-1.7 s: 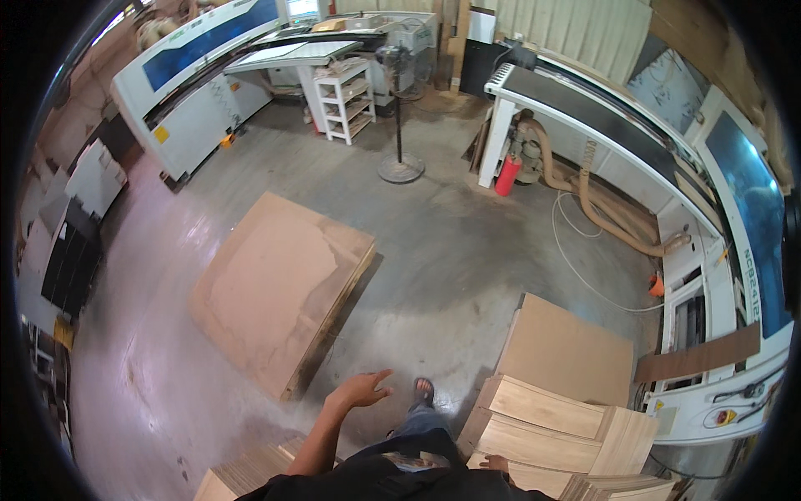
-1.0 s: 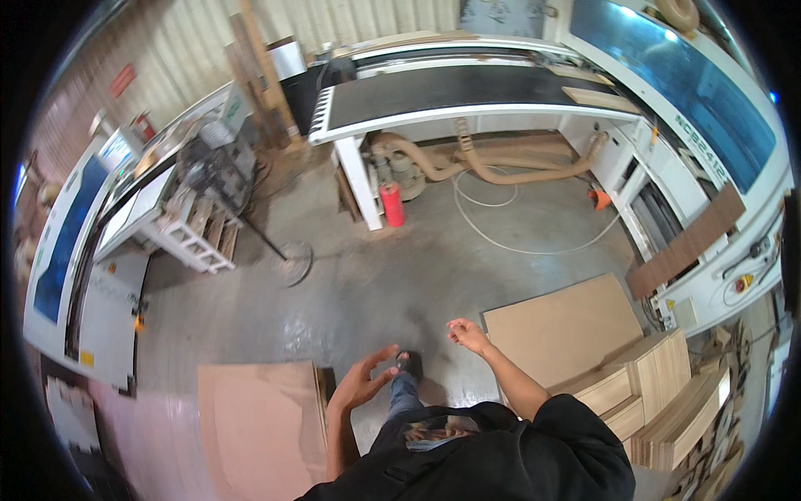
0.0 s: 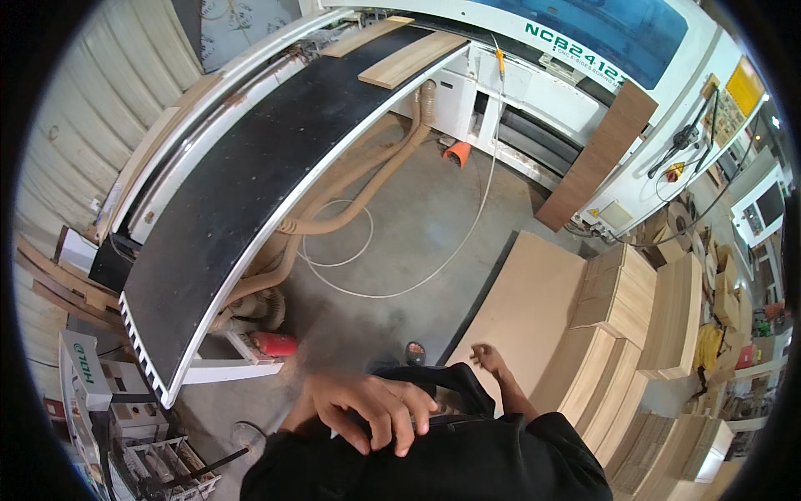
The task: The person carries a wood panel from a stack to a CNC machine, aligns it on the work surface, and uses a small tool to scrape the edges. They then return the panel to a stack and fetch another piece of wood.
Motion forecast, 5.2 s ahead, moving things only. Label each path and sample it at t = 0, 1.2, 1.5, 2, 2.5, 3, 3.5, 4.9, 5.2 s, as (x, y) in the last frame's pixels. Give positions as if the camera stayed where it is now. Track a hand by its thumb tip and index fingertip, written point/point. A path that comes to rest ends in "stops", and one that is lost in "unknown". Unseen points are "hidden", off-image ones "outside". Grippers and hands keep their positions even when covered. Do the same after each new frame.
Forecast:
light wood panel with groove: (367, 36) (367, 36) (367, 36) (367, 36) (367, 36) (376, 40) (369, 50) (337, 66) (302, 88)
yellow air blow gun with metal nozzle: (499, 59) (499, 59) (499, 59) (505, 56) (514, 72) (490, 46) (433, 56) (514, 63) (509, 61)
left hand: (368, 453)/(370, 451) (437, 66)/(449, 70) (438, 47)/(448, 50) (425, 37)/(426, 40) (389, 42)/(380, 37) (375, 50)/(363, 47) (365, 66)/(355, 60) (382, 60)/(366, 54) (341, 87)/(322, 82)
right hand: (476, 348)/(474, 348) (507, 182)/(504, 186) (499, 116)/(498, 121) (507, 66)/(513, 64) (509, 76)/(514, 83) (485, 52)/(485, 54) (433, 57)/(436, 63) (511, 65)/(516, 63) (476, 50)/(476, 46)

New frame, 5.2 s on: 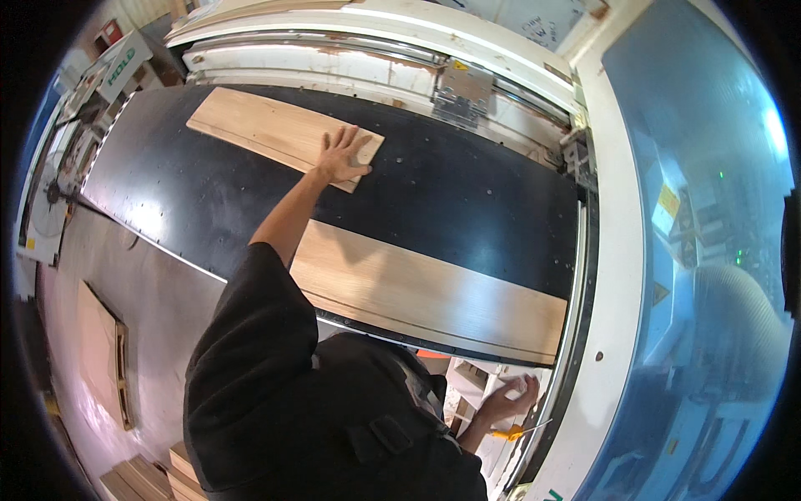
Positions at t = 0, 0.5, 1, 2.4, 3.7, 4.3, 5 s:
light wood panel with groove: (283, 133) (216, 180) (199, 194) stops
light wood panel with groove: (423, 294) (420, 295) (433, 291) (515, 170) (503, 157) (511, 164) (514, 164)
left hand: (369, 172)/(369, 137) (233, 227)/(222, 211) (258, 234)/(251, 212) (440, 167)/(441, 142) (448, 166)/(428, 132) (447, 166)/(426, 132) (444, 166)/(420, 128)
right hand: (519, 382)/(529, 380) (430, 344)/(448, 319) (435, 324)/(447, 298) (527, 202)/(555, 203) unknown

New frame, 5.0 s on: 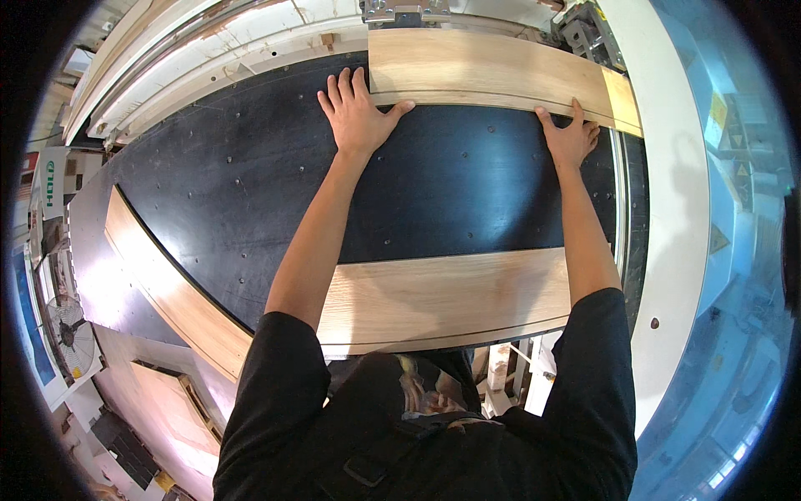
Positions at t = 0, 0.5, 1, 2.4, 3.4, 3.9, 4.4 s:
light wood panel with groove: (507, 73) (513, 74) (506, 71) (681, 291) stops
right hand: (535, 109)/(577, 100) (532, 109)/(575, 100) (535, 110)/(576, 101) (516, 303)/(519, 280) (485, 384)/(479, 391) (495, 363)/(495, 368) (475, 344)/(488, 345)

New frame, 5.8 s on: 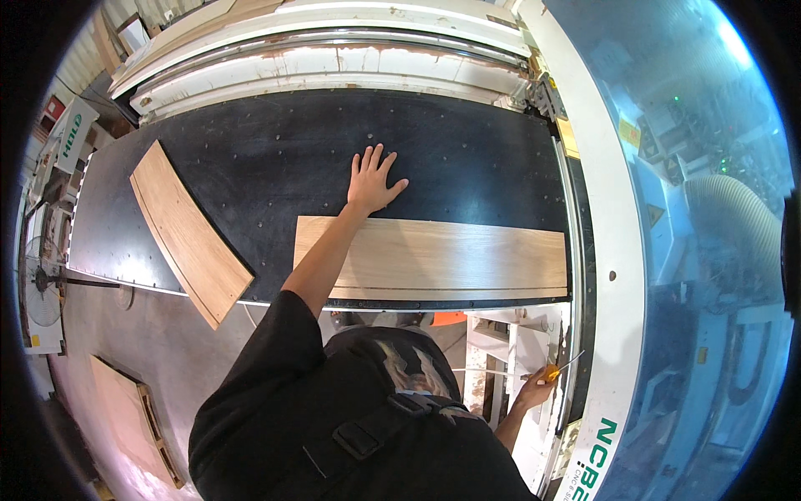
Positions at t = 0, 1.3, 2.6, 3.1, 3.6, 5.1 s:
yellow air blow gun with metal nozzle: (551, 373) (432, 308) (419, 284) (433, 287) (442, 325) (437, 332)
left hand: (404, 182)/(393, 153) (380, 226)/(379, 199) (372, 282)/(365, 257) (426, 315)/(430, 265) (437, 343)/(450, 307) (430, 347)/(452, 325)
right hand: (546, 367)/(559, 372) (425, 313)/(428, 310) (405, 289)/(403, 284) (417, 294)/(427, 273) (494, 273)/(483, 255) (430, 271)/(438, 272)

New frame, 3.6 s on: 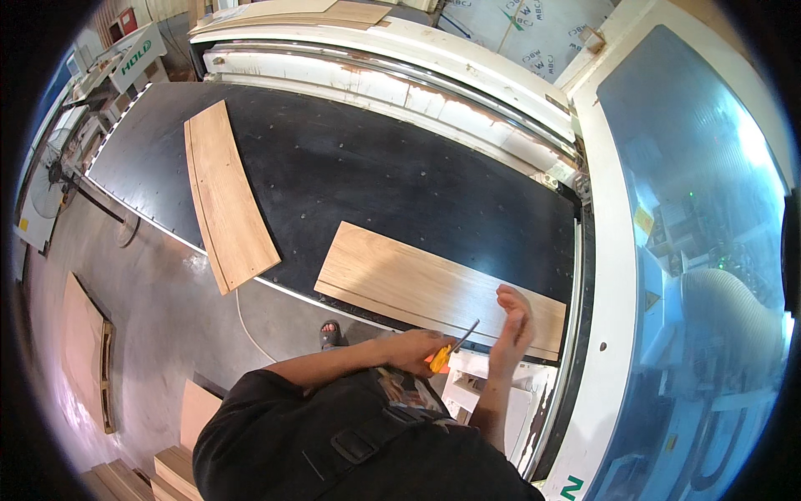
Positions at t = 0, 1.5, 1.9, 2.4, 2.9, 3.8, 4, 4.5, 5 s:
yellow air blow gun with metal nozzle: (441, 358) (436, 363) (435, 362) (430, 362) (430, 359) (431, 366) stops
left hand: (433, 373)/(453, 343) (425, 375)/(451, 359) (424, 373)/(454, 355) (421, 370)/(442, 353) (421, 370)/(440, 354) (420, 373)/(446, 360) stops
right hand: (511, 312)/(502, 297) (459, 296)/(464, 300) (462, 295)/(464, 303) (450, 306)/(454, 309) (472, 306)/(470, 311) (458, 299)/(460, 296) (443, 302)/(446, 297) (442, 309)/(444, 304) (445, 316)/(447, 311)

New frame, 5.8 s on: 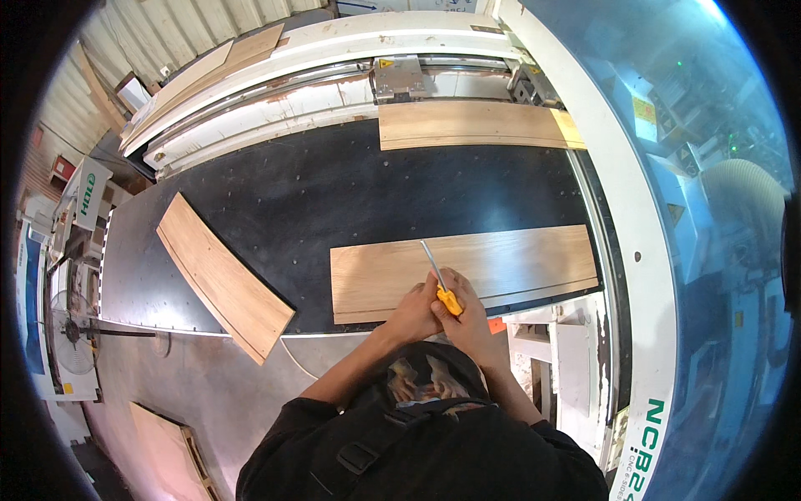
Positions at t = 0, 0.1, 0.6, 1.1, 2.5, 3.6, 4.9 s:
light wood panel with groove: (482, 124) (482, 124) (482, 124) (482, 131) (423, 174) (351, 263) (221, 276)
yellow air blow gun with metal nozzle: (448, 298) (461, 298) (516, 288) (562, 303) (596, 359) stops
left hand: (455, 324)/(449, 277) (455, 322)/(453, 273) (464, 194)/(462, 164) (484, 155)/(478, 130) (325, 222)/(307, 206) (238, 281)/(232, 286) (243, 291)/(226, 280)
right hand: (436, 305)/(446, 272) (451, 298)/(462, 272) (509, 288)/(507, 288) (549, 301)/(542, 305) (546, 219)/(554, 205) (511, 242)/(509, 249) (346, 350)/(346, 346)

